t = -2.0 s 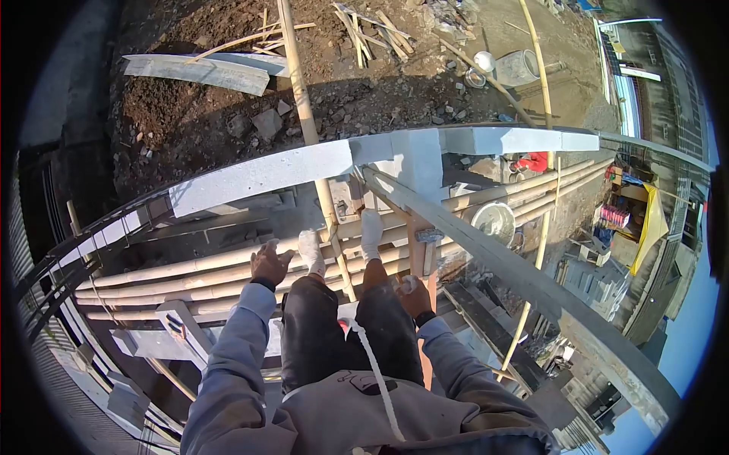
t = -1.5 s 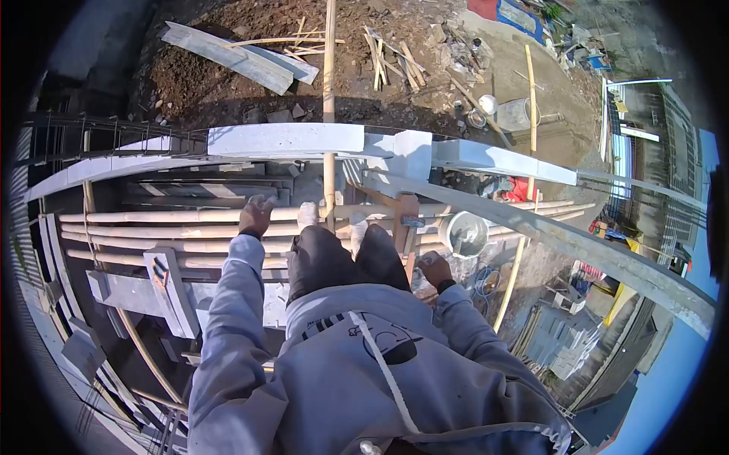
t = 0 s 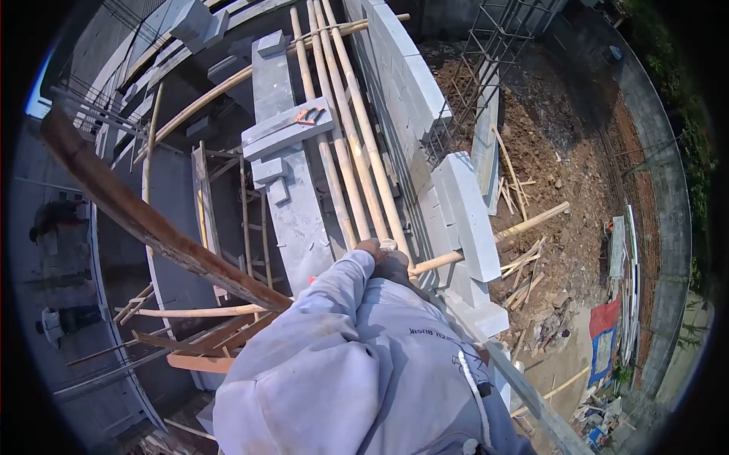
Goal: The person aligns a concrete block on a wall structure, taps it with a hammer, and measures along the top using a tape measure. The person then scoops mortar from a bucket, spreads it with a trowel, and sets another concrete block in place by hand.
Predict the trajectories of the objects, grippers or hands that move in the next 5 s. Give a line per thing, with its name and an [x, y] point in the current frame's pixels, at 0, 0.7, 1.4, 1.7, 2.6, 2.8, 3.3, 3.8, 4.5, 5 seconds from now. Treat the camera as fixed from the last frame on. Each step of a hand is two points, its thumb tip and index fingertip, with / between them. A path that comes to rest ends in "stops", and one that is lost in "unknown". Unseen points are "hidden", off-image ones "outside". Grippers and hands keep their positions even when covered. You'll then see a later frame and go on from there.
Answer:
red tape measure: [316, 285] [316, 285] [316, 285] [316, 285] [316, 285] [316, 285] [316, 285] [305, 282] [416, 258] [421, 233]
left hand: [389, 252]/[376, 247] [322, 198]/[313, 206] [297, 182]/[294, 191] [311, 151]/[306, 156] [411, 153]/[417, 152] [417, 150]/[420, 151] [460, 273]/[463, 268] [405, 227]/[407, 221] [418, 265]/[418, 261] [421, 238]/[428, 238]
right hand: [464, 346]/[466, 349] [460, 241]/[462, 244] [413, 138]/[422, 141] [412, 126]/[420, 133] [378, 267]/[372, 274] [383, 297]/[375, 297] [352, 282]/[344, 279] [313, 281]/[296, 281] [413, 256]/[412, 258] [425, 240]/[422, 236]

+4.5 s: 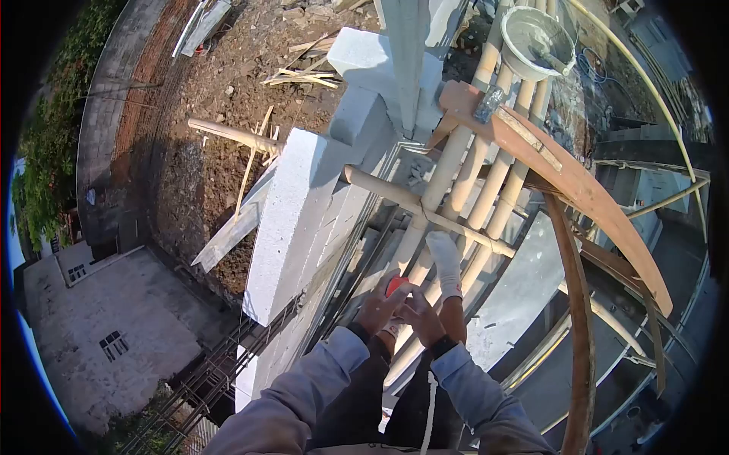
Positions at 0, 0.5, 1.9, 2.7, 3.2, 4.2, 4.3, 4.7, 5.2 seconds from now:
red tape measure: [396, 288] [352, 342] [309, 279] [255, 251] [259, 246] [288, 251] [283, 222] [298, 166] [302, 167]
left hand: [404, 288]/[399, 275] [361, 356]/[354, 317] [331, 289]/[327, 275] [271, 256]/[274, 258] [273, 249]/[276, 251] [293, 237]/[298, 242] [286, 206]/[291, 211] [299, 154]/[300, 160] [300, 156]/[303, 164]
right hand: [398, 306]/[403, 285] [361, 326]/[361, 326] [347, 207]/[354, 208] [335, 103]/[335, 109] [338, 100]/[337, 104] [395, 211]/[410, 205] [421, 232]/[436, 230] [501, 255]/[511, 261] [491, 233]/[495, 239]

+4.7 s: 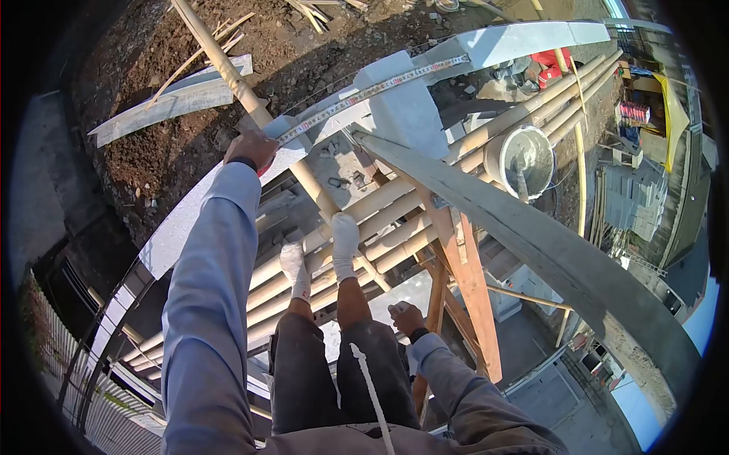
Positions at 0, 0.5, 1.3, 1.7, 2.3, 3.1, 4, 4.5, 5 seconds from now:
red tape measure: [264, 159] [265, 159] [264, 166] [220, 273] [195, 336] [317, 359] [436, 279] [433, 302] [405, 387]
left hand: [271, 145]/[267, 149] [270, 144]/[266, 152] [269, 150]/[264, 156] [223, 267]/[222, 265] [205, 334]/[204, 333] [347, 358]/[334, 341] [432, 293]/[427, 275] [422, 316]/[421, 298] [387, 392]/[392, 377]
right hand: [389, 306]/[392, 311] [391, 292]/[391, 296] [388, 296]/[392, 300] [380, 337]/[385, 339] [387, 380]/[391, 368] [410, 391]/[402, 386] [327, 406]/[319, 400] [311, 429]/[301, 420] [272, 437]/[263, 429]

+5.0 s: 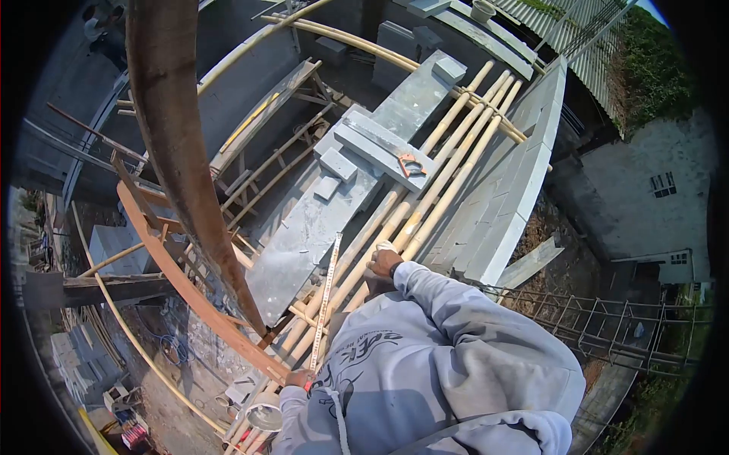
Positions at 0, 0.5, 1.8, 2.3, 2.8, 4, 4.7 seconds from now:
red tape measure: [309, 384] [336, 264] [462, 96] [460, 88] [436, 87] [435, 87] [465, 101]
left hand: [313, 374]/[311, 374] [344, 251]/[338, 255] [464, 90]/[460, 95] [460, 84]/[457, 89] [436, 85]/[435, 88] [434, 92]/[433, 96] [466, 98]/[458, 109]
right hand: [371, 267]/[378, 260] [473, 210]/[478, 216] [544, 70]/[545, 74] [525, 86]/[527, 91] [491, 80]/[492, 83] [460, 74]/[458, 81] [457, 70]/[455, 77]

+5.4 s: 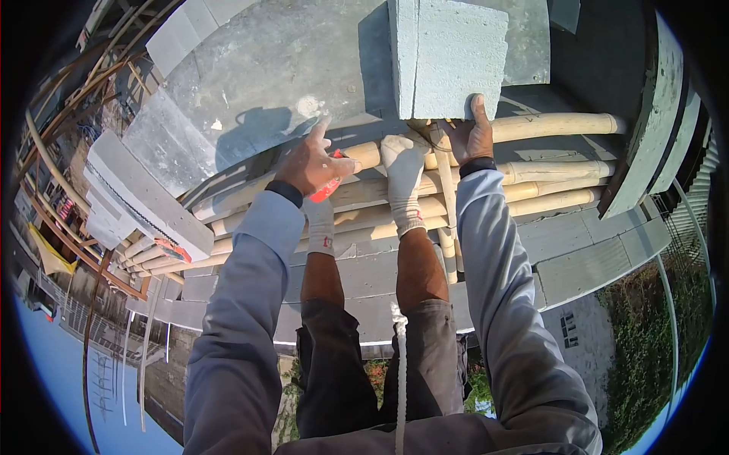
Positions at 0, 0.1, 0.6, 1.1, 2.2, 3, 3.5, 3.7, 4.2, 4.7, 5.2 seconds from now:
red tape measure: [326, 182] [368, 154] [415, 179] [269, 304] [195, 379] [163, 360] [147, 356] [142, 347] [129, 331] [104, 251] [103, 236]
small gray concrete block: [449, 59] [449, 59] [460, 63] [435, 174] [139, 396] [114, 373] [110, 354] [106, 344] [93, 335] [103, 293] [107, 291]
left hand: [358, 171]/[324, 124] [397, 139]/[364, 98] [451, 169]/[409, 118] [272, 310]/[282, 288] [182, 380]/[190, 375] [155, 362]/[159, 357] [143, 361]/[144, 353] [139, 352]/[141, 346] [126, 336]/[130, 330] [102, 257]/[105, 253] [120, 266]/[123, 263]
right hand: [478, 97]/[465, 90] [482, 98]/[465, 90] [505, 111]/[499, 104] [496, 183]/[532, 64] [158, 403]/[106, 389] [121, 380]/[93, 374] [117, 360]/[93, 349] [111, 349]/[89, 337] [96, 340]/[79, 329] [105, 305]/[90, 297] [109, 298]/[96, 290]

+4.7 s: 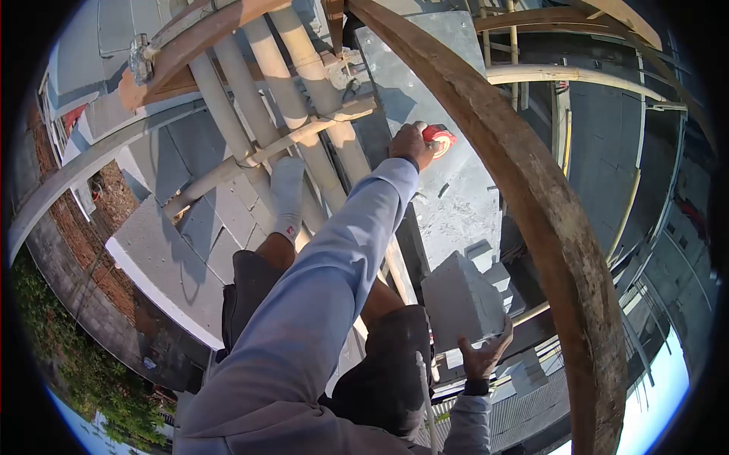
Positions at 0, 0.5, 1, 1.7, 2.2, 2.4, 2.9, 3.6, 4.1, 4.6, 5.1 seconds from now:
red tape measure: [436, 139] [436, 111] [436, 111] [436, 111] [436, 111] [436, 111] [436, 111] [436, 111] [436, 111] [436, 111] hidden
small gray concrete block: [464, 300] [441, 269] [152, 28] hidden hidden hidden hidden hidden hidden hidden hidden
mortar trowel: outside outside outside outside outside outside outside hidden [114, 52] [100, 224] [111, 197]
left hand: [439, 144]/[426, 131] [367, 161]/[353, 146] [175, 225]/[173, 221] [166, 242]/[174, 244] [138, 139]/[157, 147] [156, 189]/[173, 198] [158, 191]/[178, 199] [150, 217]/[166, 220] [141, 284]/[152, 281] [122, 329]/[129, 319] [156, 318]/[167, 314]
right hand: [464, 339]/[509, 318] [442, 306]/[486, 273] [215, 91]/outside unknown

